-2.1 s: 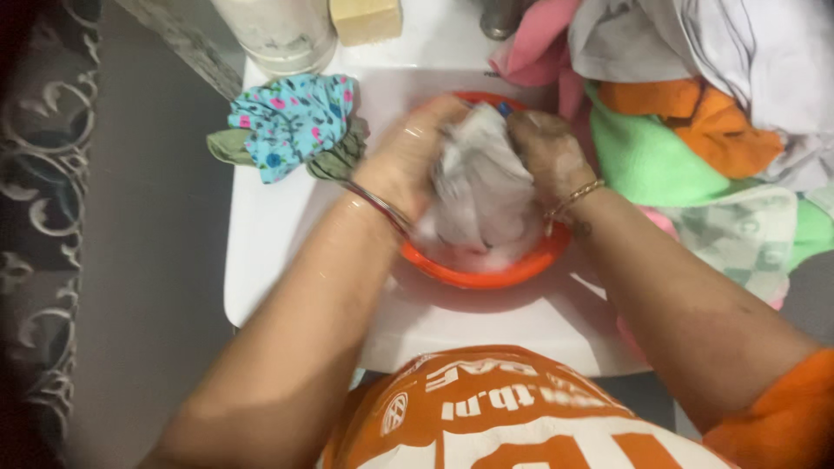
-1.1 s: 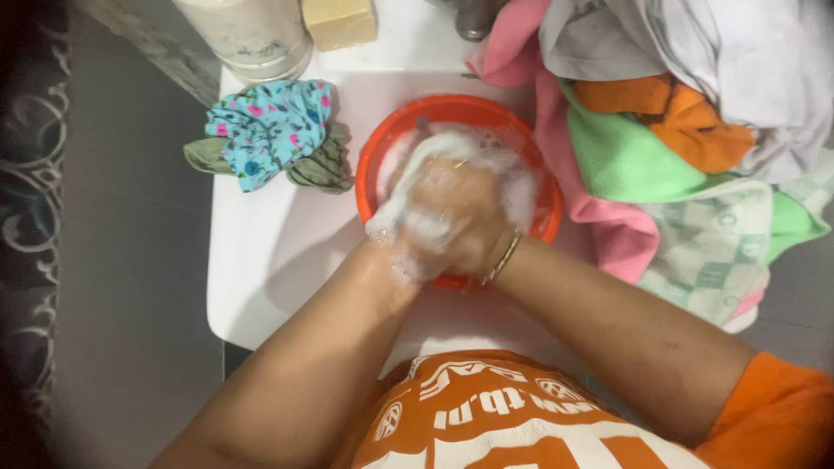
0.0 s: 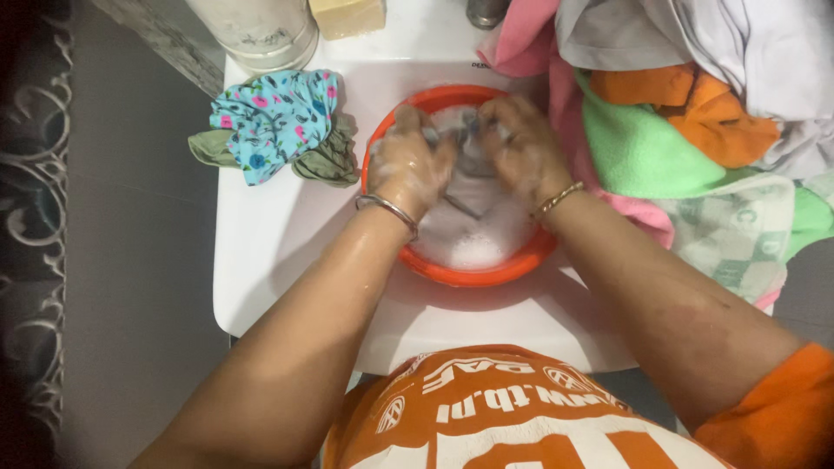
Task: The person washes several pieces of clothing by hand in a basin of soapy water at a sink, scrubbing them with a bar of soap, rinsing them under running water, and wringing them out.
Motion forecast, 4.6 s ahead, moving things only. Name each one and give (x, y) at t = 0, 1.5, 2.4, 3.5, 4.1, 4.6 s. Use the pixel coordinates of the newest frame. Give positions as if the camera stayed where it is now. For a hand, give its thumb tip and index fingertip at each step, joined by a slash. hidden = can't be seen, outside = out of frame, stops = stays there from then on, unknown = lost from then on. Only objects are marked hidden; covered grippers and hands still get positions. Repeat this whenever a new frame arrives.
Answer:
small white garment with striped trim: (467, 163) (420, 151) (444, 163) (454, 161) (450, 159) (435, 155)
left hand: (458, 142)/(438, 140) (440, 126)/(462, 133) (415, 105)/(450, 131) (450, 123)/(456, 128) (427, 95)/(459, 109) (403, 108)/(461, 111)
right hand: (477, 138)/(482, 121) (420, 171)/(420, 176) (437, 168)/(434, 143) (471, 125)/(477, 131) (455, 140)/(438, 119) (448, 150)/(436, 120)

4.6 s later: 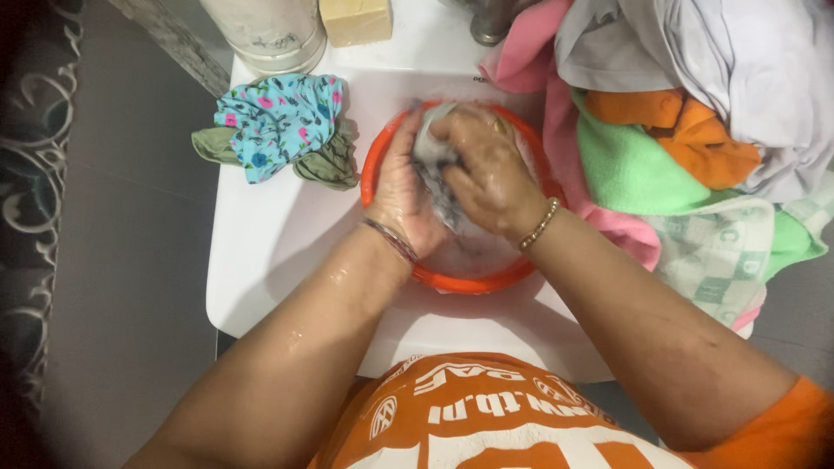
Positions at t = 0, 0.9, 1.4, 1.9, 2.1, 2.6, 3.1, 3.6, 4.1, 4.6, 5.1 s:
small white garment with striped trim: (440, 163) (490, 139) (481, 147) (479, 156) (475, 160) (353, 97) (287, 91) (290, 93) (250, 112) stops
larger pale lavender-white garment: (710, 68) (710, 68) (710, 68) (710, 68) (710, 68) (710, 68) (710, 68) (710, 68) (614, 16) (538, 81) (451, 210)
left hand: (411, 115)/(467, 122) (482, 138)/(509, 134) (487, 173)/(479, 183) (479, 185)/(452, 153) (472, 147)/(450, 118) (314, 79)/(312, 55) (341, 152)/(329, 101) (333, 148)/(325, 136) (474, 143)/(448, 130) (484, 100)/(497, 38) (438, 192)/(410, 120)
right hand: (453, 159)/(443, 129) (488, 113)/(488, 78) (464, 116)/(483, 108) (499, 105)/(480, 122) (494, 115)/(468, 120) (438, 97)/(426, 66) (388, 167)/(365, 107) (400, 164)/(388, 114) (661, 72)/(705, 38) (613, 0)/outside (466, 174)/(469, 96)

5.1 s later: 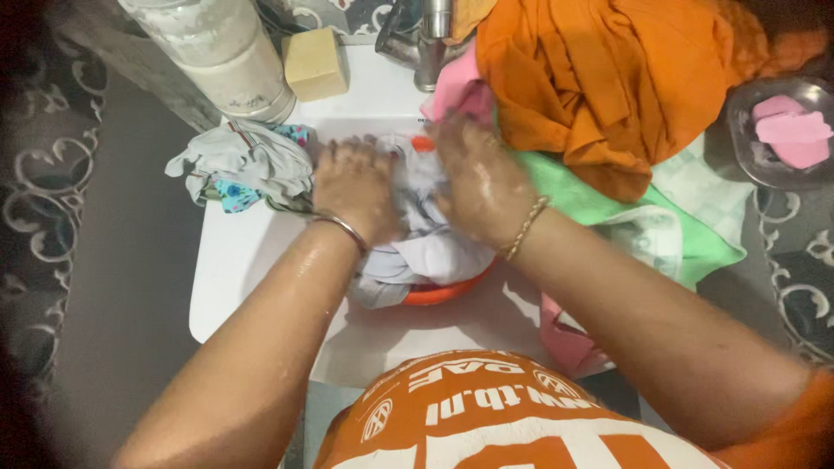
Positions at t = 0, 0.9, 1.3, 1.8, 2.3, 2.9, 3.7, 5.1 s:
larger pale lavender-white garment: (417, 228) (409, 267) (409, 230) (365, 180) (385, 228) (372, 217) (351, 201) (402, 206)
left hand: (409, 217)/(379, 155) (397, 243)/(397, 228) (399, 233)/(394, 222) (389, 201)/(387, 181) (401, 168)/(395, 144) (387, 255)/(381, 244) (397, 208)/(376, 162) (407, 225)/(399, 215)
right hand: (431, 198)/(427, 131) (446, 259)/(443, 250) (429, 226)/(424, 205) (360, 123)/(374, 114) (422, 202)/(414, 170) (464, 275)/(455, 252) (436, 152)/(435, 147) (417, 261)/(431, 251)

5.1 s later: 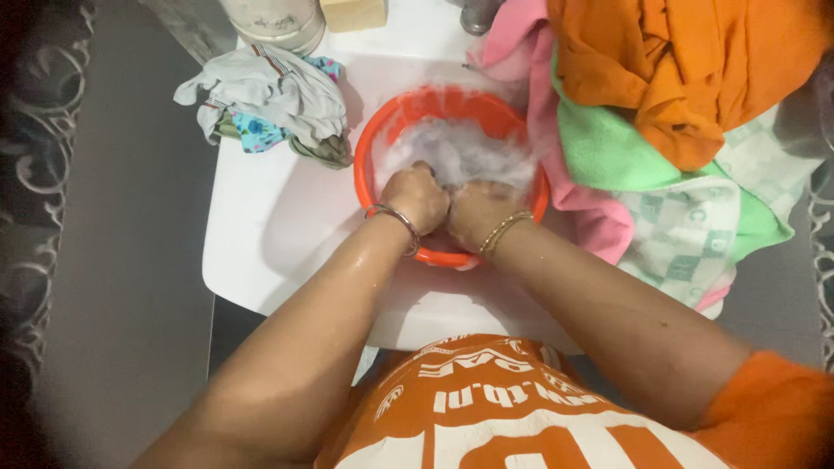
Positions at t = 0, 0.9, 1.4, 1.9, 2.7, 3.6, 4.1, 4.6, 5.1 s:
larger pale lavender-white garment: (446, 169) (398, 190) (418, 184) (418, 183) (413, 206) (373, 154) (396, 167) (385, 156) (402, 145)
yellow bar of soap: (353, 12) (353, 12) (353, 12) (377, 53) (419, 126) (389, 196) (449, 157) (435, 129) (458, 118)
left hand: (432, 189)/(424, 178) (377, 129)/(425, 125) (392, 122)/(442, 117) (397, 121)/(445, 117) (396, 119)/(439, 117) (392, 117)/(432, 115) (419, 99)/(438, 107) (413, 85)/(447, 89) (401, 81)/(435, 87)
right hand: (440, 229)/(455, 220) (410, 203)/(407, 193) (357, 49)/outside unknown

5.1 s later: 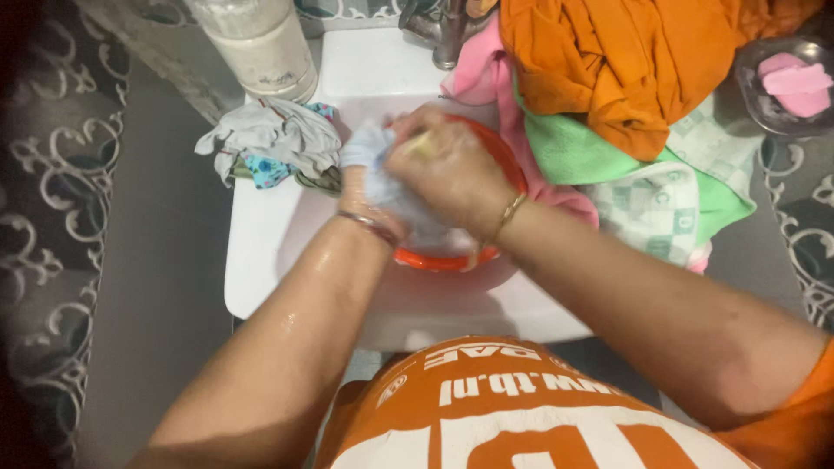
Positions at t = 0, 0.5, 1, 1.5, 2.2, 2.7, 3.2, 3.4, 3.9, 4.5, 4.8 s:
larger pale lavender-white garment: (384, 176) (388, 151) (425, 158) (405, 206) (378, 239) (360, 217) (406, 178) (432, 144) (394, 173) (397, 156) (413, 220)
yellow bar of soap: (422, 147) (481, 170) (517, 148) (475, 144) (389, 203) (385, 204) (475, 191) (463, 215) (432, 159) (394, 192) (430, 155)
left hand: (377, 120)/(408, 122) (357, 70)/(452, 113) (375, 143)/(380, 178) (388, 165)/(430, 157) (376, 182)/(418, 181) (356, 165)/(420, 158) (404, 141)/(404, 131) (462, 151)/(462, 76) (357, 135)/(404, 124) (331, 167)/(413, 163) (335, 160)/(433, 160)
right hand: (397, 169)/(399, 145) (461, 147)/(462, 121) (502, 142)/(518, 89) (436, 147)/(450, 112) (368, 216)/(379, 193) (379, 226)/(384, 200) (456, 172)/(453, 147) (461, 181)/(447, 141) (417, 169)/(416, 131) (368, 242)/(377, 196) (407, 178)/(425, 155)

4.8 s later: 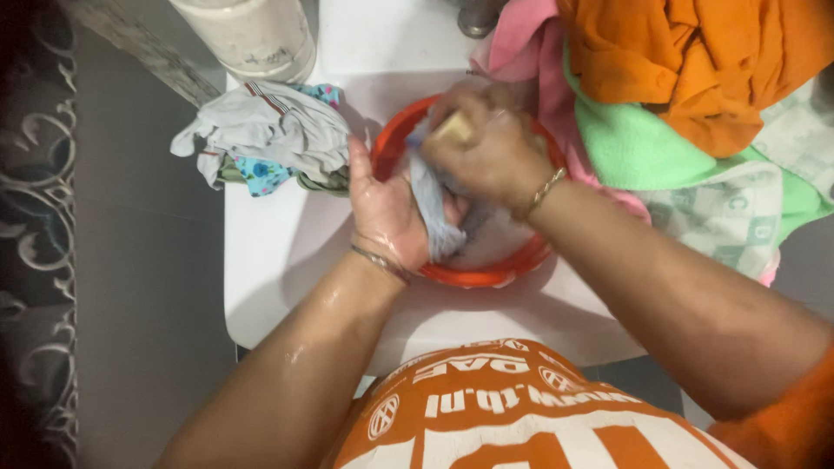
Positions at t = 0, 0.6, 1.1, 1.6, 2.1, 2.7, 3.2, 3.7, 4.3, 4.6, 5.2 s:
larger pale lavender-white garment: (433, 202) (475, 197) (429, 208) (419, 222) (415, 178) (437, 193) (441, 142) (435, 168) (466, 155) (448, 149) (438, 99)
yellow bar of soap: (453, 130) (448, 133) (443, 136) (406, 171) (389, 53) (359, 10) (359, 10) (359, 10) (359, 10) (359, 10) hidden
left hand: (347, 136)/(456, 133) (399, 107)/(452, 127) (348, 125)/(441, 118) (346, 118)/(447, 122) (342, 116)/(421, 109) (422, 150)/(416, 144) (406, 76)/(429, 68) (443, 95)/(465, 96) (459, 92)/(474, 104) (413, 112)/(389, 102) outside/(353, 10)
right hand: (426, 156)/(447, 127) (446, 134)/(445, 131) (409, 156)/(430, 129) (389, 185)/(404, 149) (387, 89)/(397, 19) (403, 83)/(396, 37) (456, 152)/(455, 100) (401, 154)/(412, 147) (484, 48)/(490, 64) (490, 107)/(491, 110) (483, 148)/(474, 107)

